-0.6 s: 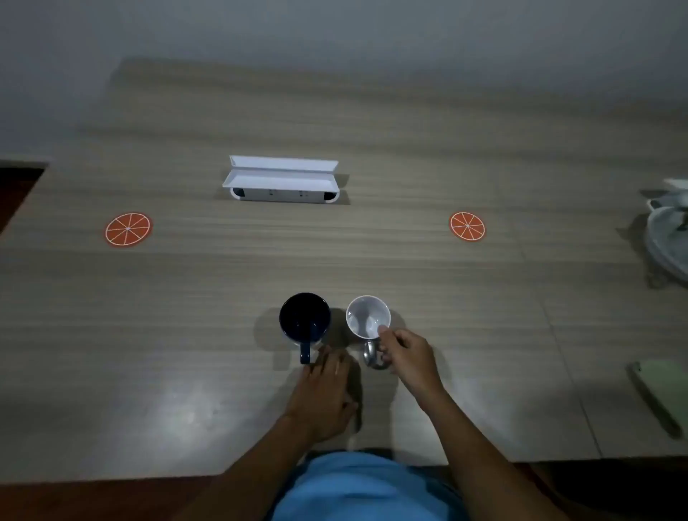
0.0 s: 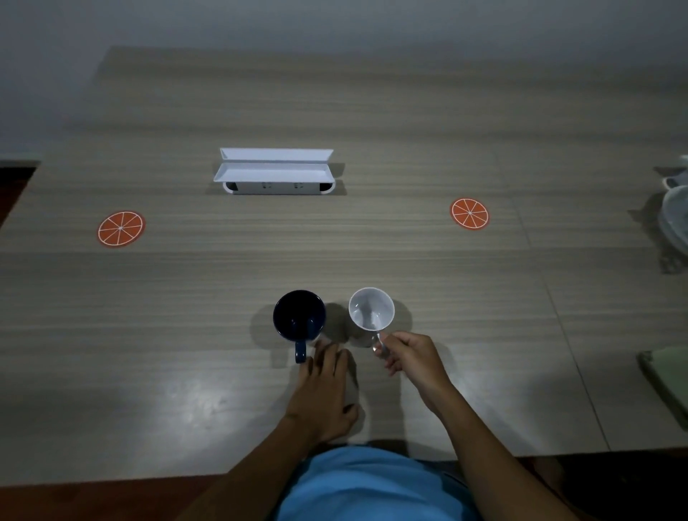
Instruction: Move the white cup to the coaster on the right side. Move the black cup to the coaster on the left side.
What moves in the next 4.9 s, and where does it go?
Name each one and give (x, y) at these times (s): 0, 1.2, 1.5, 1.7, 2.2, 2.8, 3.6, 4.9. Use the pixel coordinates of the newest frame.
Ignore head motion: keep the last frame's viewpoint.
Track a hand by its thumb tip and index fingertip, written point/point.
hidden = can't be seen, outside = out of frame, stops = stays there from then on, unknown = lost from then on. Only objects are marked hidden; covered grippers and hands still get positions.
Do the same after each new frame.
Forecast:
white mug: (371, 314) (467, 225) (484, 206) (486, 200) (480, 203) stops
black mug: (300, 318) (300, 318) (300, 318) (300, 318) (300, 318) (300, 318) (300, 318) (190, 292)
left hand: (357, 406)/(343, 353) (411, 304)/(396, 255) (410, 303)/(394, 255) (411, 303)/(393, 256) (411, 304)/(393, 256) (403, 310)/(386, 277) (316, 378)/(313, 366) (173, 320)/(190, 322)
right hand: (382, 335)/(377, 351) (473, 236)/(467, 241) (490, 215)/(484, 215) (492, 209)/(486, 209) (486, 211)/(479, 212) (453, 285)/(453, 274) (375, 357)/(394, 325) (259, 325)/(279, 287)

